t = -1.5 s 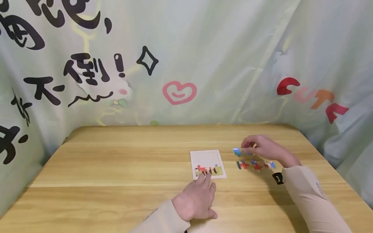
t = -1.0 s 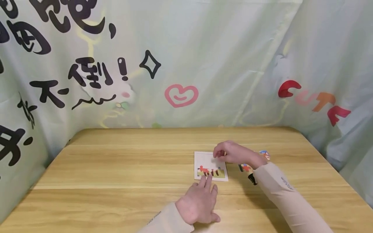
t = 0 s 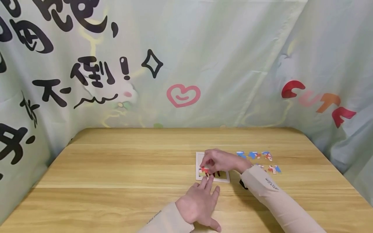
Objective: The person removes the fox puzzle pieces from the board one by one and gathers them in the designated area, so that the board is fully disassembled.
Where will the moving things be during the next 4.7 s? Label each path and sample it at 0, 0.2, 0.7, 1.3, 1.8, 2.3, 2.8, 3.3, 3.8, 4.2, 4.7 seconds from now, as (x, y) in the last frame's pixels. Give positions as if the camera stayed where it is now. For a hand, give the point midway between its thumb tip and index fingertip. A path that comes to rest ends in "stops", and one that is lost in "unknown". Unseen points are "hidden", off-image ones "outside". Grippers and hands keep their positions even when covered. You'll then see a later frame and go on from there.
red and green corner puzzle piece: (203, 172) (203, 171) (205, 170) (206, 164) (218, 164) (231, 168) (243, 174) (251, 180) (252, 184) stops
right hand: (208, 172) (208, 172) (211, 170) (211, 162) (223, 160) (235, 163) (247, 169) (254, 176) (254, 180) (251, 171) (230, 165)

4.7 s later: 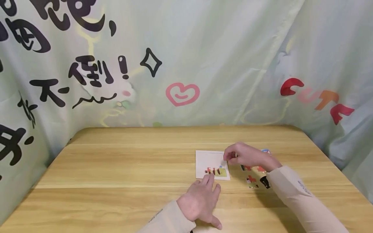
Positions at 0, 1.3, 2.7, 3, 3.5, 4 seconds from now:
puzzle piece with fox legs: (212, 171) (212, 172) (216, 163) (226, 160) (245, 165) (261, 174)
right hand: (230, 163) (216, 173) (221, 161) (230, 158) (248, 161) (262, 171)

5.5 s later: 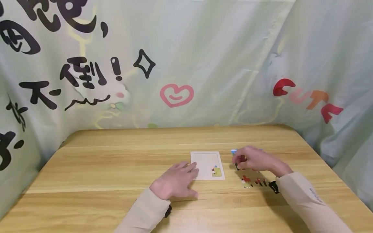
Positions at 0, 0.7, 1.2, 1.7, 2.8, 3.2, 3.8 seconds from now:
yellow-green corner puzzle piece: (216, 172) (216, 171) (216, 171) (217, 171) (251, 167) (261, 171) (273, 177)
right hand: (239, 168) (218, 172) (218, 172) (221, 168) (255, 162) (267, 166) (278, 173)

